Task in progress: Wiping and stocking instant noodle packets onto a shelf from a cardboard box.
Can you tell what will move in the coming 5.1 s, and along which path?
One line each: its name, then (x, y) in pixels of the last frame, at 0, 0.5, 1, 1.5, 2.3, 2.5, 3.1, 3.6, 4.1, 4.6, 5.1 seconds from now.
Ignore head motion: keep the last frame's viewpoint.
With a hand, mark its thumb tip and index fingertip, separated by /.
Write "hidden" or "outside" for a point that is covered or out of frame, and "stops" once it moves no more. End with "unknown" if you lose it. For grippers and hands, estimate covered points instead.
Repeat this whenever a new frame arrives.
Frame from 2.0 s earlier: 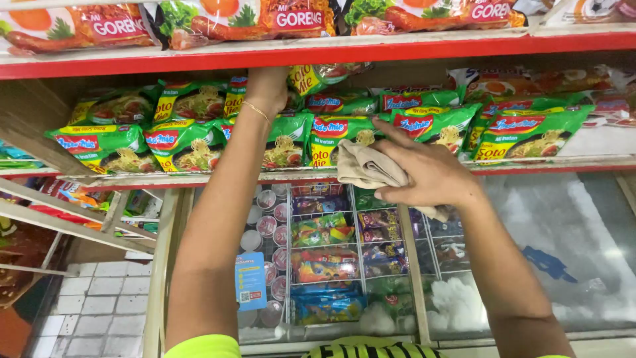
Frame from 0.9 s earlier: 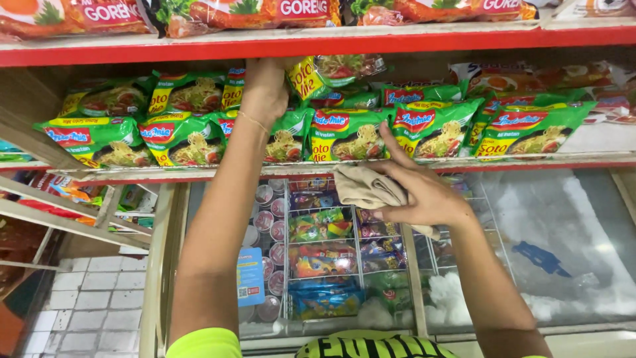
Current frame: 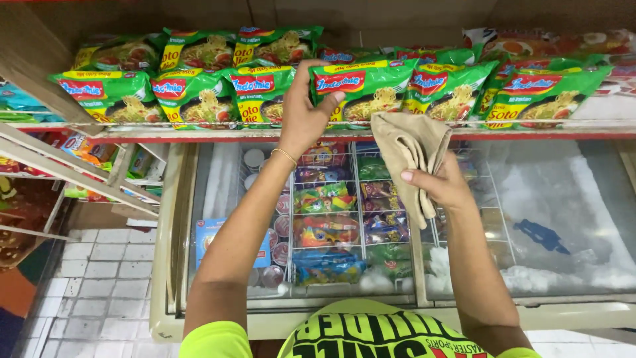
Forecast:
beige cloth: (412, 157) (381, 142) (278, 76) (427, 63) (372, 223) stops
green Soto Mie noodle packet: (363, 92) (246, 44) (217, 35) (356, 24) (376, 41) (400, 47) (489, 100) (425, 49) (362, 41) (353, 50) (350, 53)
green Soto Mie noodle packet: (358, 61) (358, 61) (358, 61) (358, 61) hidden hidden (373, 71) (367, 79) (361, 78) stops
left hand: (338, 99)/(328, 67) (199, 25)/outside (175, 19)/outside (330, 7)/outside (340, 27)/(343, 10) (366, 37)/(360, 11) (376, 112)/(365, 78) (366, 119)/(368, 86) (364, 111)/(363, 78) (365, 111)/(363, 79) (361, 104)/(363, 76)
right hand: (408, 178)/(408, 147) (389, 160)/(381, 125) (293, 68)/(279, 77) (447, 54)/(428, 52) (428, 110)/(437, 89) (426, 52)/(461, 17) (514, 130)/(545, 97) (455, 54)/(484, 30) (377, 39)/(395, 5) (375, 50)/(374, 19) (369, 58)/(368, 59)

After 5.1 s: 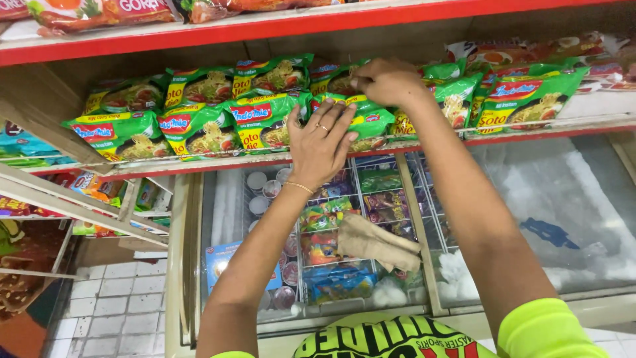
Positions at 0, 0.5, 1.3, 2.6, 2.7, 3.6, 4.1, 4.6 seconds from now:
green Soto Mie noodle packet: (350, 104) (343, 103) (351, 109) (350, 109) (346, 108) (356, 66) (347, 70) (346, 74)
left hand: (355, 130)/(354, 104) (358, 137)/(352, 110) (356, 106)/(340, 85) (343, 140)/(340, 120) (340, 142)/(338, 120) (335, 142)/(328, 120) (330, 141)/(328, 123) (331, 144)/(330, 125)
right hand: (358, 83)/(357, 83) (353, 135)/(354, 103) (363, 136)/(360, 114) (381, 103)/(376, 107) (382, 98)/(372, 97) (387, 34)/(384, 33) (364, 40)/(364, 37) (350, 66)/(361, 50)

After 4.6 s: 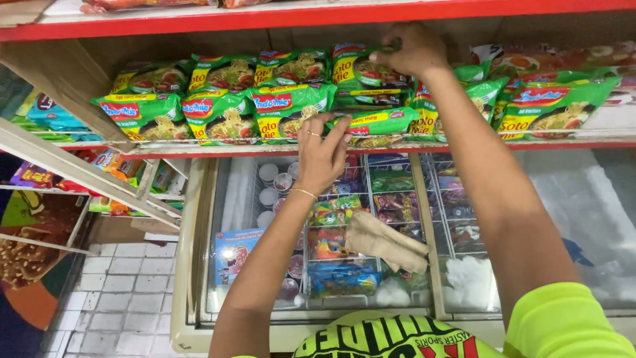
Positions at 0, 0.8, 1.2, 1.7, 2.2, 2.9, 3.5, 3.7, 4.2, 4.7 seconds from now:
green Soto Mie noodle packet: (370, 68) (370, 70) (369, 84) (370, 102) (376, 101) stops
left hand: (348, 137)/(350, 117) (348, 138)/(349, 118) (346, 136)/(348, 117) (354, 141)/(350, 117) (365, 132)/(366, 109) (378, 127)/(368, 101) (340, 76)/(327, 55) (340, 84)/(327, 59) (335, 127)/(323, 114) (346, 121)/(349, 94)
right hand: (375, 60)/(388, 44) (373, 72)/(386, 40) (400, 77)/(399, 64) (406, 100)/(396, 99) (381, 82)/(368, 70) (371, 80)/(366, 62) (357, 55)/(357, 51) (355, 54)/(359, 56) (414, 91)/(415, 85) (403, 133)/(408, 103)

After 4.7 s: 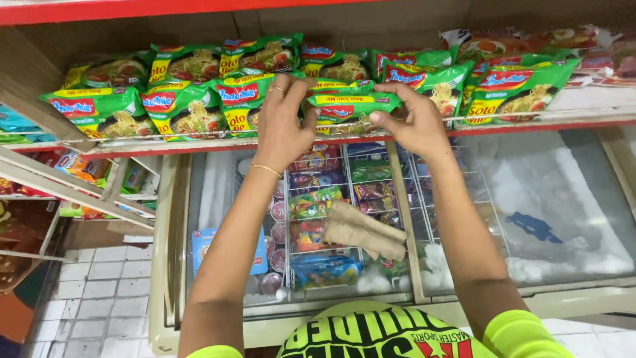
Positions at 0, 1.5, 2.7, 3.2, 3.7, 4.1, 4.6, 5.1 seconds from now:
beige cloth: (363, 231) (363, 231) (363, 231) (363, 231) (363, 231) (363, 231) (345, 223) (338, 252)
green Soto Mie noodle packet: (429, 92) (416, 103) (414, 107) (429, 115) (418, 116) (414, 117) (429, 110) hidden
green Soto Mie noodle packet: (414, 61) (414, 61) (399, 78) (414, 83) (411, 101) (408, 101) (425, 93) hidden
left hand: (317, 112)/(317, 84) (321, 88)/(306, 61) (364, 126)/(356, 87) (362, 129)/(353, 94) (363, 131)/(352, 95) (364, 126)/(353, 94) (280, 247)/(278, 246) outside
right hand: (375, 122)/(378, 91) (410, 88)/(413, 62) (401, 113)/(405, 73) (389, 72)/(394, 34) (416, 113)/(407, 103) (417, 124)/(412, 98) (351, 266)/(352, 223) (350, 273)/(338, 245)

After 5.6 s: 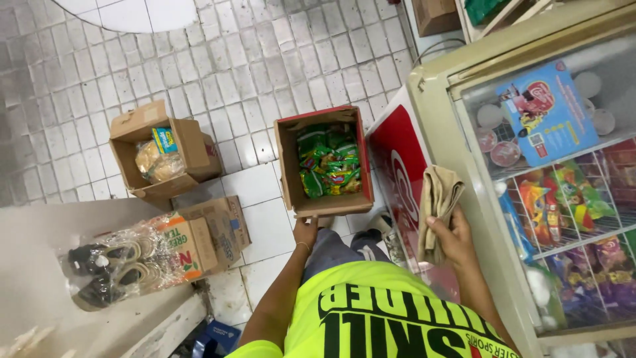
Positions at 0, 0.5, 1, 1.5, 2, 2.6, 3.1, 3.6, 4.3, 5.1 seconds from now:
beige cloth: (438, 209) (393, 227) (390, 233) (381, 225) (387, 214) (377, 223) (378, 250) (389, 270) outside outside
green Soto Mie noodle packet: hidden hidden hidden hidden (337, 177) (324, 177) (347, 213) (376, 225) (582, 350) outside
left hand: (316, 214)/(305, 215) (315, 203)/(306, 210) (310, 202)/(300, 197) (338, 189)/(336, 183) (341, 189)/(347, 177) (313, 179)/(313, 175) (360, 213)/(355, 197) (372, 241)/(370, 224) outside/(616, 348) outside
right hand: (429, 219)/(443, 199) (388, 228)/(397, 218) (384, 236)/(394, 226) (385, 234)/(383, 225) (387, 229)/(386, 218) (372, 236)/(377, 215) (361, 266)/(380, 239) (368, 280)/(395, 261) outside/(591, 334) outside

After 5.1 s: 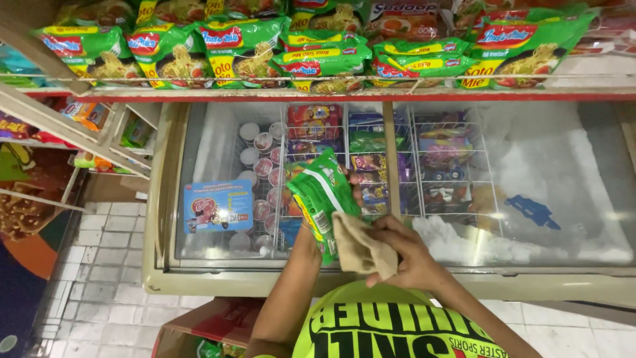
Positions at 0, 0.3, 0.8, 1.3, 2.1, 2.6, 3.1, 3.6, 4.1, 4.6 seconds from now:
beige cloth: (362, 247) (370, 192) (415, 193) (443, 175) (400, 204) (408, 203) (405, 210) (407, 206) (353, 190) (322, 201)
green Soto Mie noodle packet: (324, 202) (342, 218) (362, 193) (350, 202) (349, 213) (363, 184) (358, 185) (353, 188) (333, 196) (354, 193)
left hand: (306, 203)/(344, 172) (355, 162)/(377, 162) (329, 168)/(343, 165) (310, 173)/(313, 188) (342, 155)/(362, 170) (339, 183)/(343, 172) (321, 180)/(325, 180) (313, 189)/(317, 192) (311, 197)/(314, 201) (306, 200)/(309, 204)
right hand: (363, 285)/(362, 238) (363, 221)/(378, 186) (388, 219)/(406, 185) (413, 192)/(434, 170) (399, 226)/(406, 186) (404, 210)/(394, 203) (397, 223)/(397, 202) (393, 216)/(408, 198) (353, 205)/(359, 183) (328, 221)/(327, 192)

